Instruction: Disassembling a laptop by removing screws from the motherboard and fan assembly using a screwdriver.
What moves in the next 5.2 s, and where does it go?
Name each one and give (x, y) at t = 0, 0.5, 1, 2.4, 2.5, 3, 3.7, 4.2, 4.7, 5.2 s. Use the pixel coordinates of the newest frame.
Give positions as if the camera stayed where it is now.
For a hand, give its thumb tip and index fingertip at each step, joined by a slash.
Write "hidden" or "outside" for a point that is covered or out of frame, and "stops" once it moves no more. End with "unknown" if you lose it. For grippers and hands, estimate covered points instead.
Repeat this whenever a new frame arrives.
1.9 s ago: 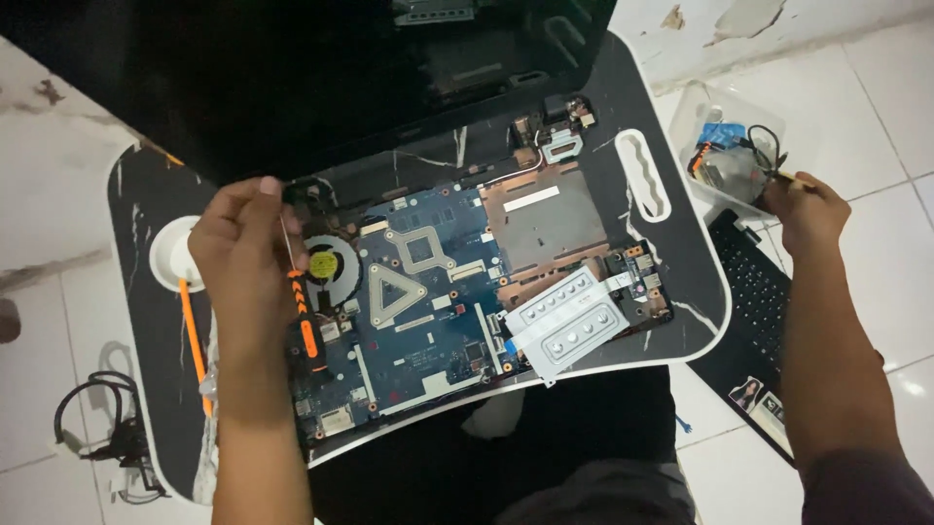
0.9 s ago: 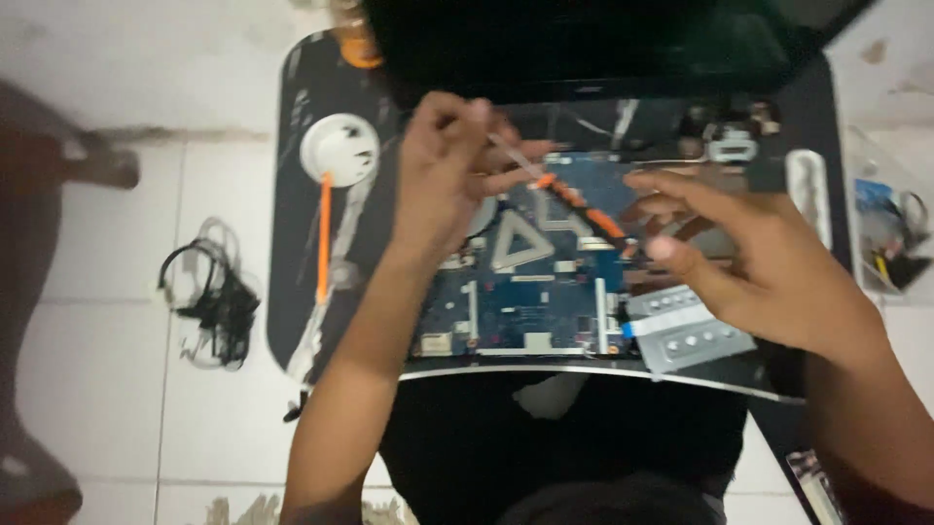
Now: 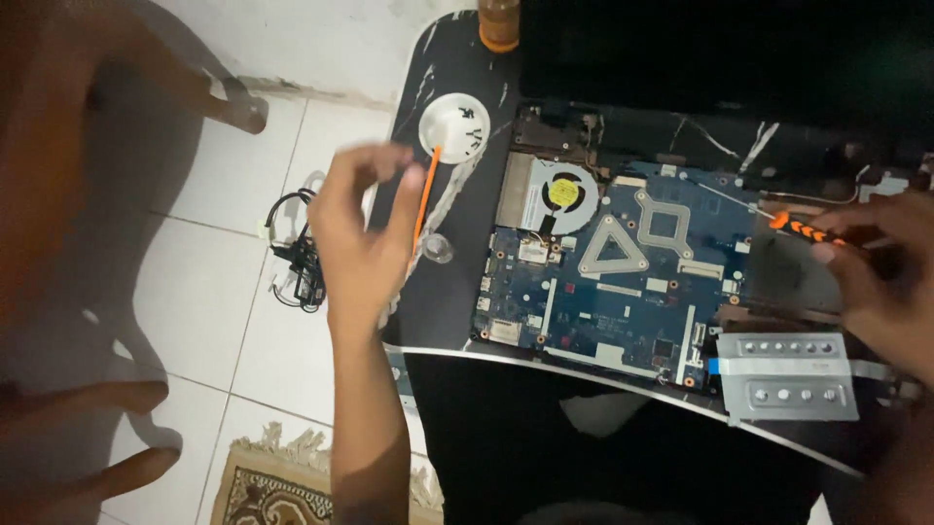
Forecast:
orange and black screwdriver: (788, 225) (832, 233) (883, 244) (854, 249) stops
clear bit-set cover with orange cap: (499, 12) outside outside (548, 294) (547, 317) (662, 390) (657, 291) (655, 286) (654, 301) (716, 222)
orange round bit holder: (499, 36) (507, 27) (427, 50) (582, 340) (579, 353) (610, 365) (617, 315) (602, 302) (590, 313) (522, 334)
left hand: (417, 175)/(401, 158) (507, 30)/(510, 17) (401, 45)/outside (565, 357)/(555, 271) (565, 375)/(556, 288) (651, 407)/(621, 328) (670, 341)/(625, 272) (652, 320)/(625, 255) (634, 340)/(603, 264) (566, 346)/(519, 297)
right hand: (831, 254)/(834, 221) (867, 272)/(853, 246) (889, 280)/(887, 253) (919, 232)/(915, 204) (870, 306)/(852, 258) (596, 399)/(636, 339) (698, 342)/(663, 253) (662, 317)/(677, 238) (681, 336)/(647, 262) (729, 244)/(739, 178)

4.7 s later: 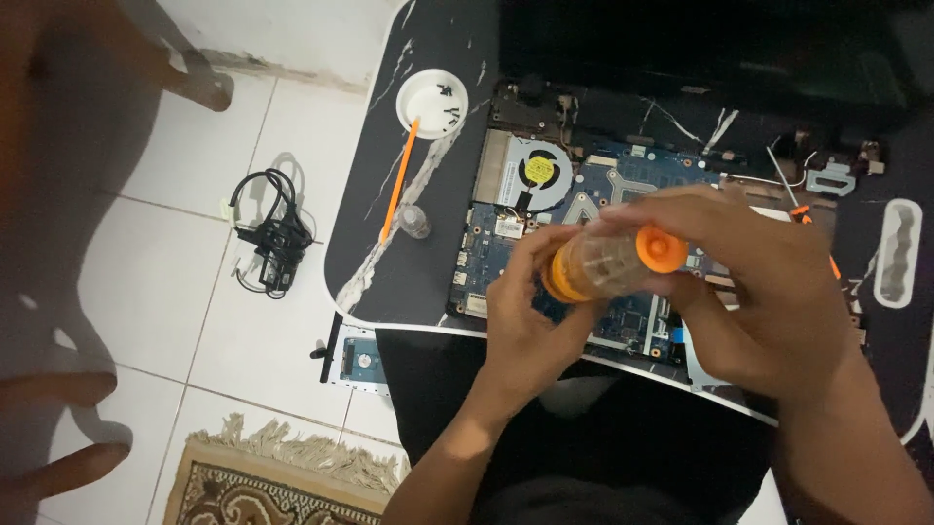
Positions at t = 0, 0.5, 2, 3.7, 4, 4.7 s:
clear bit-set cover with orange cap: (628, 257) (688, 188) (783, 205) hidden hidden (763, 199)
orange round bit holder: (566, 273) (501, 294) (417, 284) stops
red screwdriver handle: hidden (518, 293) (411, 285) (381, 281) (491, 309) (674, 239)
left hand: (608, 300)/(580, 224) (542, 308)/(498, 257) (434, 308)/(382, 258) (366, 288)/(354, 273) (461, 339)/(447, 327) (397, 295)/(379, 263)
right hand: (652, 293)/(622, 216) (697, 212)/(707, 146) (808, 234)/(809, 174) unknown

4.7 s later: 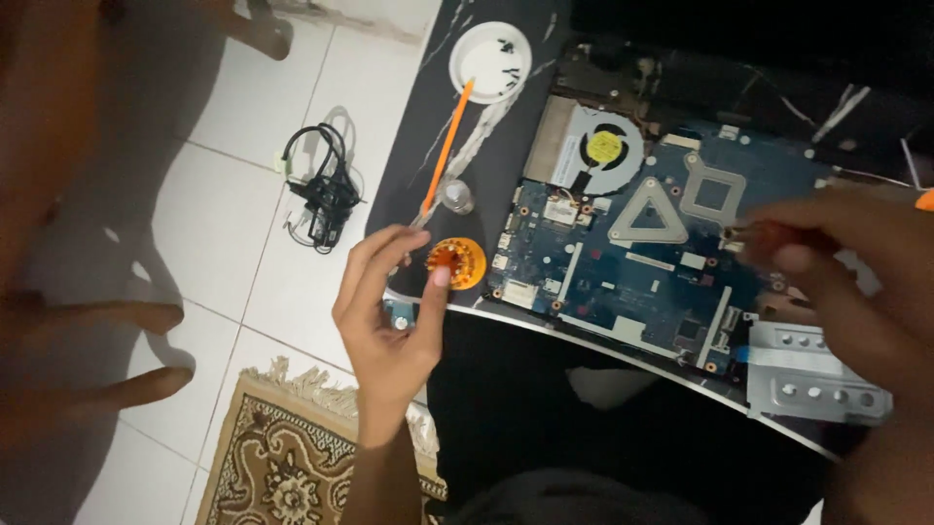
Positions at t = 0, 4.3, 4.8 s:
left hand: (443, 273)/(426, 238) (455, 265)/(450, 253) (443, 262)/(449, 257)

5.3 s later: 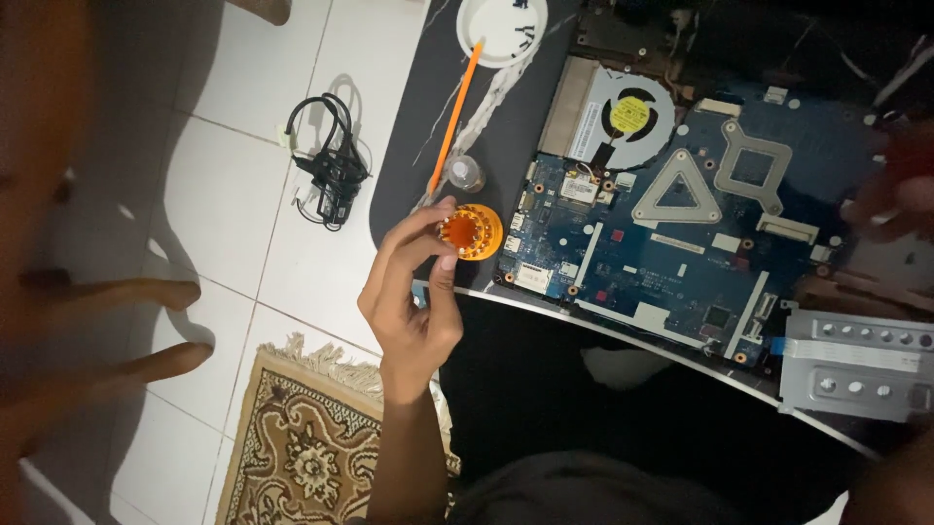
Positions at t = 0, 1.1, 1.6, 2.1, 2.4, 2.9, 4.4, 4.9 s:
red screwdriver handle: (902, 193) (899, 161) (917, 187) outside (906, 260) (920, 249) (925, 215) (930, 216)
small metal screwdriver bit: hidden (437, 248) (554, 258) (696, 269) (796, 277) (798, 254) (803, 217) (806, 217)
left hand: (451, 251)/(456, 247) (453, 262)/(444, 253) (328, 279)/(326, 275) (401, 321)/(407, 333) (755, 292)/(775, 281) (294, 301)/(295, 293) (446, 275)/(417, 263) (463, 262)/(449, 253)
right hand: (879, 167)/(849, 181) (878, 189)/(853, 160) unknown

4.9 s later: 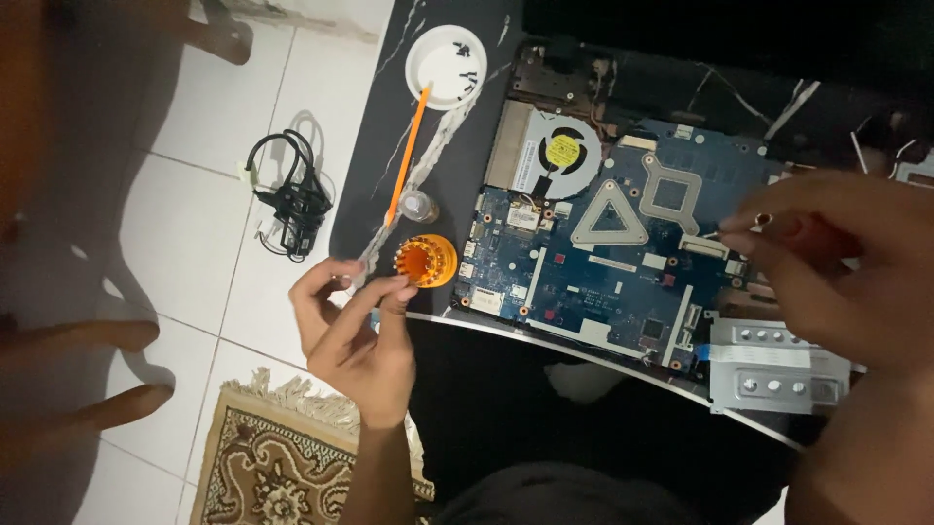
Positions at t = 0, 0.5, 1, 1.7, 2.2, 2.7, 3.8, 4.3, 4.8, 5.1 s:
red screwdriver handle: (803, 232) (811, 233) (811, 233) (800, 255) (790, 249) (758, 240) (589, 201) (578, 195) (565, 202) (556, 201)
small metal screwdriver bit: (711, 235) (717, 233) (715, 234) (682, 263) (683, 246) (690, 242) hidden hidden hidden hidden
left hand: (416, 287)/(402, 279) (401, 300)/(414, 281) (445, 287)/(376, 225) (667, 281)/(670, 237) (677, 269)/(672, 240) (679, 259)/(690, 235) (578, 264)/(512, 188) (572, 258)/(513, 190) (566, 257)/(512, 192) (564, 258)/(510, 193)
right hand: (746, 244)/(741, 215) (744, 247)/(743, 213) (746, 241)/(745, 213) (707, 278)/(720, 247) (713, 276)/(713, 230) (719, 263)/(703, 205) (609, 208)/(563, 167) (604, 206)/(551, 159) (600, 207)/(540, 168) (546, 210)/(527, 166)

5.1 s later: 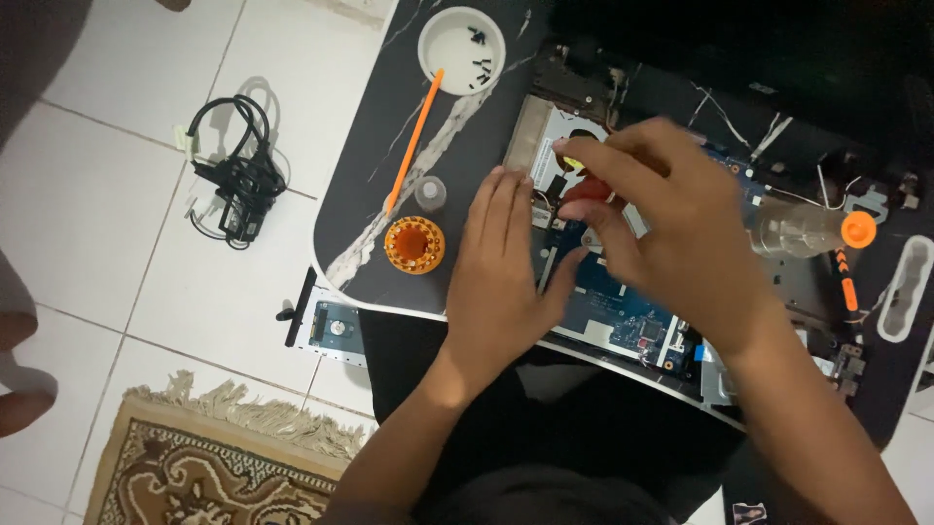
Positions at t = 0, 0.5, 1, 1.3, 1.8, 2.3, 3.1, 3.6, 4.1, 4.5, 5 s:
red screwdriver handle: (588, 191) (587, 193) (581, 193) (583, 198) (572, 194) (574, 198) (580, 202) (590, 189) (649, 248) (632, 283) (667, 259)
small metal screwdriver bit: hidden hidden hidden hidden hidden hidden hidden hidden (564, 288) (543, 322) (520, 323)
left hand: (579, 251)/(535, 180) (576, 251)/(533, 180) (577, 249)/(543, 187) (577, 250)/(541, 187) (575, 250)/(539, 189) (573, 249)/(540, 189) (572, 250)/(538, 188) (571, 249)/(539, 189) (552, 303)/(552, 287) (539, 345)/(526, 301) (494, 347)/(501, 323)
right hand: (573, 200)/(566, 152) (628, 192)/(578, 163) (577, 198)/(569, 165) (599, 202)/(573, 180) (575, 206)/(548, 172) (606, 189)/(561, 173) (579, 198)/(568, 188) (606, 193)/(595, 169) (676, 241)/(682, 208) (664, 289)/(665, 258) (704, 263)/(712, 237)

